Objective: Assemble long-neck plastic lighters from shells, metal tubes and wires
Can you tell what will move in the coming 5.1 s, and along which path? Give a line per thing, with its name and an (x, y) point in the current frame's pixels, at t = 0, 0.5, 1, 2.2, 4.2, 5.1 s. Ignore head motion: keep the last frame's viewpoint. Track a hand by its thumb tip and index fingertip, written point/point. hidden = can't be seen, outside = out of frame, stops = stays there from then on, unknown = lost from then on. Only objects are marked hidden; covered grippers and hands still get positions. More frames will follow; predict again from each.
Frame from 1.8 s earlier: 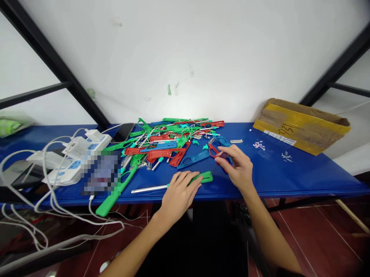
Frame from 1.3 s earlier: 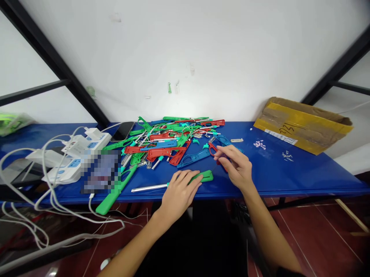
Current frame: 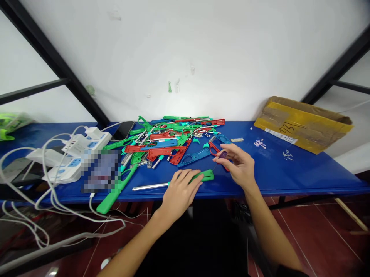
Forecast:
red-handled screwdriver: (220, 155) (218, 156) (217, 157) (255, 145) (251, 171) (251, 171)
green lighter shell half: (117, 189) (117, 189) (117, 189) (117, 189) (117, 189) (132, 171)
left hand: (201, 182)/(205, 175) (200, 182)/(204, 175) (200, 182)/(205, 175) (201, 182)/(205, 175) (196, 178)/(198, 172) (135, 171)/(138, 167)
right hand: (216, 160)/(217, 148) (219, 158)/(215, 150) (220, 158)/(214, 150) (244, 143)/(244, 138) (271, 121)/(272, 117) (213, 176)/(211, 166)

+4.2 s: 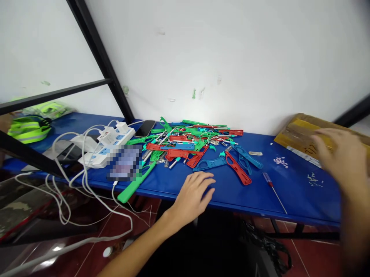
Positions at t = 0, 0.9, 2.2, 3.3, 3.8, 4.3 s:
red lighter shell half: (238, 168) (238, 168) (235, 175) (219, 184) stops
green lighter shell half: (138, 182) (152, 168) (161, 169) stops
metal tube with wires: hidden hidden hidden hidden (222, 136) (234, 120)
left hand: (211, 186)/(214, 180) (154, 168)/(156, 165) (193, 178)/(202, 170) (203, 186)/(207, 182) stops
right hand: (299, 140)/(299, 136) (228, 186)/(226, 177) (232, 181)/(233, 173) (215, 156)/(211, 150) (216, 138)/(217, 133) (231, 121)/(226, 118)

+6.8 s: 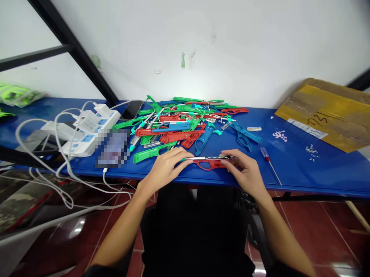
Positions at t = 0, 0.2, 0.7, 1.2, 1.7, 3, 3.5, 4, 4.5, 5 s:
metal tube with wires: (195, 158) (194, 158) (191, 161) (190, 161) (188, 161) (184, 160) stops
small teal trigger: (218, 132) (218, 132) (218, 132) (218, 132) (218, 132) (218, 132) (217, 133) (212, 154) (211, 160) (212, 160)
left hand: (192, 161)/(194, 158) (189, 160)/(192, 158) (186, 162)/(190, 160) (185, 163)/(187, 163) (190, 165)/(192, 161) (194, 160)/(195, 159) (195, 160)/(195, 158) (195, 161)/(195, 158) (203, 159)/(204, 154) (202, 157)/(204, 157)
right hand: (222, 160)/(220, 155) (223, 161)/(219, 154) (219, 165)/(212, 159) (216, 166)/(210, 162) (215, 167)/(209, 163) (210, 152)/(207, 151) (218, 133)/(218, 132) (216, 160)/(211, 152) (215, 165)/(207, 158) (215, 166)/(205, 157)

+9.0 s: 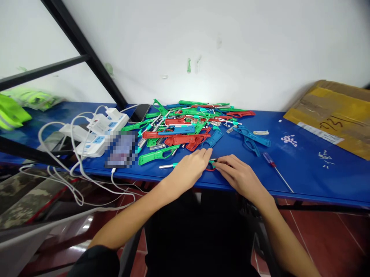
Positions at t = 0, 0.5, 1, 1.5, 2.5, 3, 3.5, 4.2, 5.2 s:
left hand: (202, 162)/(211, 152) (203, 160)/(209, 155) (203, 161)/(207, 157) (207, 166)/(209, 163) (205, 163)/(207, 163) (203, 161)/(205, 164) (202, 159)/(203, 162) (204, 161)/(204, 164) (205, 166)/(210, 167)
right hand: (219, 170)/(211, 167) (216, 172)/(208, 168) (218, 170)/(209, 165) (218, 170)/(211, 166) (221, 162)/(216, 163) (223, 163)/(218, 163) (222, 165)/(217, 165) (219, 167)/(215, 167) (216, 173)/(213, 168)

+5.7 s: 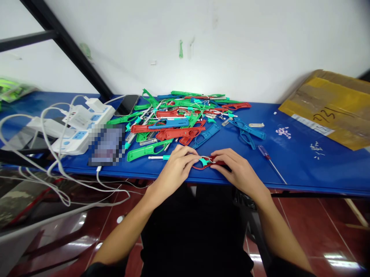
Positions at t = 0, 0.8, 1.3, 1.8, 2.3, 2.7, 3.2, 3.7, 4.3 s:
small teal trigger: (203, 162) (201, 161) (201, 162) (200, 161) (198, 160) (198, 161) (196, 160) (198, 162) (199, 164)
left hand: (198, 159)/(203, 161) (199, 170)/(201, 161) (200, 170)/(201, 160) (200, 169)/(198, 159) (198, 168)/(196, 159) (195, 161)/(197, 160) (192, 155)/(195, 158) (195, 159)/(196, 161) (196, 164)/(197, 163)
right hand: (212, 167)/(211, 164) (217, 167)/(206, 163) (216, 170)/(206, 161) (218, 171)/(207, 166) (217, 172)/(205, 164) (217, 172)/(205, 163) (216, 173)/(203, 163) (219, 171)/(204, 163) (222, 169)/(203, 164)

